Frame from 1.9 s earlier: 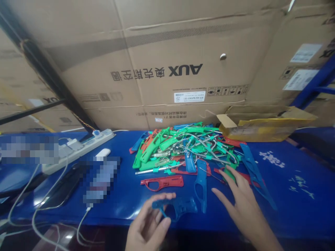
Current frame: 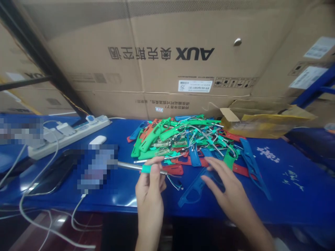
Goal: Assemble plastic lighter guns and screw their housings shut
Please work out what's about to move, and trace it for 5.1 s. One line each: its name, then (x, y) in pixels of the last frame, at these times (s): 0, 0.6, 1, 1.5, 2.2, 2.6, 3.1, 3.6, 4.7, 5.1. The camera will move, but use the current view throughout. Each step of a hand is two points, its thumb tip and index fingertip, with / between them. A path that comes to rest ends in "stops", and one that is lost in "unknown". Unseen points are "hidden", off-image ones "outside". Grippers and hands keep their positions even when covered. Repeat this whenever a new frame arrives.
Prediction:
metal nozzle tube with green collar and wires: (146, 169) (162, 182) (167, 185) (168, 205) (166, 180) (166, 191) (166, 190) (166, 185) (165, 183) (162, 183)
left hand: (155, 162)/(161, 159) (156, 175)/(170, 168) (148, 187)/(146, 177) (151, 219)/(155, 209) (164, 183)/(169, 179) (165, 194)/(173, 189) (163, 192)/(169, 189) (166, 185)/(170, 184) (164, 184)/(170, 181) (162, 186)/(168, 180)
right hand: (204, 177)/(203, 161) (198, 188)/(196, 176) (202, 185)/(200, 179) (202, 192)/(198, 186) (188, 182)/(187, 178) (193, 191)/(192, 182) (192, 191)/(191, 188) (194, 185)/(191, 182) (201, 181)/(195, 184) (196, 184)/(192, 188)

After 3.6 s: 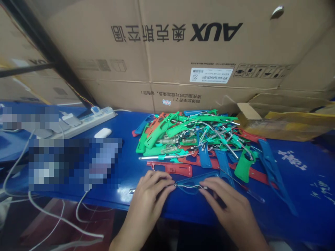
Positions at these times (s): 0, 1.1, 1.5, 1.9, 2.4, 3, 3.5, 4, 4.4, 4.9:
metal nozzle tube with green collar and wires: (172, 185) (171, 184) (168, 184) (160, 184) (155, 183) (151, 188) (152, 189) (149, 196) (151, 191) (147, 182)
left hand: (172, 186)/(177, 185) (170, 185)/(177, 182) (167, 187)/(175, 181) (166, 185)/(173, 180) (162, 186)/(171, 179) (182, 183)/(184, 177) (180, 183)/(180, 186) (180, 185)/(180, 191) (181, 178)/(181, 183) (183, 173)/(182, 177)
right hand: (203, 189)/(199, 185) (211, 185)/(203, 187) (205, 188)/(201, 191) (208, 187)/(200, 184) (201, 189)/(195, 187) (202, 187)/(195, 187) (204, 191)/(194, 193) (204, 195)/(193, 193) (202, 192)/(192, 191) (204, 191)/(193, 189)

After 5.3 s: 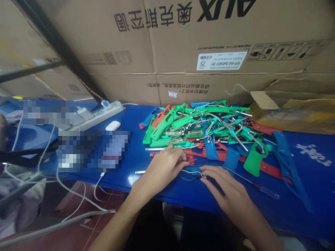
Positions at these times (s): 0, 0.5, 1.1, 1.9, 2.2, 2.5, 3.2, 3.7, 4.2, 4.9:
metal nozzle tube with green collar and wires: (154, 172) (168, 169) (169, 170) (167, 170) (168, 169) (168, 169) (167, 172) (168, 171) (161, 173) (160, 175)
left hand: (189, 163)/(186, 163) (173, 173)/(176, 167) (173, 173)/(178, 167) (173, 169)/(174, 168) (174, 169)/(176, 166) (174, 170)/(177, 164) (176, 174)/(176, 174) (176, 172)/(177, 172) (176, 173)/(177, 175) (177, 174)/(178, 176)
right hand: (206, 179)/(201, 176) (207, 179)/(201, 179) (210, 180)/(202, 180) (209, 182)/(199, 181) (208, 182)/(196, 177) (207, 182)/(197, 174) (211, 182)/(199, 178) (210, 178)/(201, 179) (211, 178)/(201, 179) (206, 172)/(202, 178)

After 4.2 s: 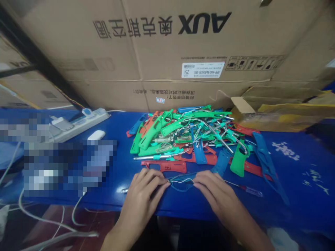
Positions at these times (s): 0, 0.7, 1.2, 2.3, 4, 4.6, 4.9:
metal nozzle tube with green collar and wires: (151, 185) (149, 189) (148, 188) (150, 185) (136, 190) stops
small green trigger: hidden hidden hidden hidden hidden (190, 195) (182, 193)
left hand: (166, 183)/(168, 185) (167, 183)/(168, 185) (168, 183)/(169, 184) (166, 182)/(167, 184) (172, 151)/(174, 154) (181, 200)/(190, 192) (174, 191)/(181, 191)
right hand: (201, 185)/(192, 186) (197, 179)/(193, 184) (193, 180)/(194, 186) (200, 194)/(182, 185) unknown

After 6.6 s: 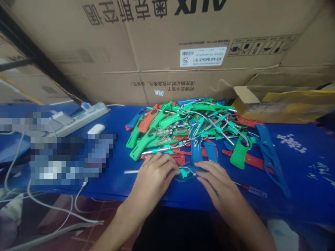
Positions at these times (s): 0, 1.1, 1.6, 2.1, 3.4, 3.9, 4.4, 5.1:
metal nozzle tube with green collar and wires: (133, 172) (133, 172) (156, 171) (149, 176) (145, 176) stops
left hand: (178, 170)/(177, 172) (178, 174)/(180, 173) (161, 174)/(165, 166) (164, 174)/(168, 172) (168, 141)/(171, 142) (182, 175)/(186, 167) (181, 174)/(182, 166) (184, 180)/(195, 176)
right hand: (201, 178)/(193, 176) (202, 177)/(196, 181) (202, 180)/(196, 179) (202, 180)/(192, 170) (328, 156)/(322, 155) (284, 131)/(284, 137) (303, 127)/(300, 133) (208, 176)/(209, 179)

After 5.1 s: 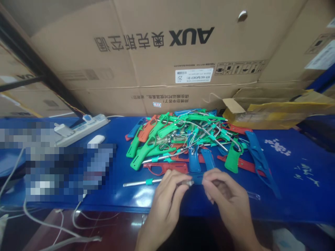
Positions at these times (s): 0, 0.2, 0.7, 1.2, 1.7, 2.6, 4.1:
clear lighter fuel tank: (186, 183) (188, 184) (183, 181) (186, 190) (189, 191) (189, 190) (203, 184)
small white plastic lever: hidden hidden hidden (191, 194) (193, 194) (193, 192) (200, 181)
left hand: (184, 186)/(193, 180) (188, 188)/(193, 181) (182, 186)/(185, 182) (181, 191)/(189, 189) (182, 192)/(190, 192) (184, 191)/(193, 189) (188, 184)/(187, 172)
right hand: (205, 180)/(206, 183) (201, 183)/(202, 185) (196, 180)/(196, 182) (192, 186)/(194, 196) (194, 190)/(192, 198) (194, 186)/(192, 195) (201, 191)/(205, 190)

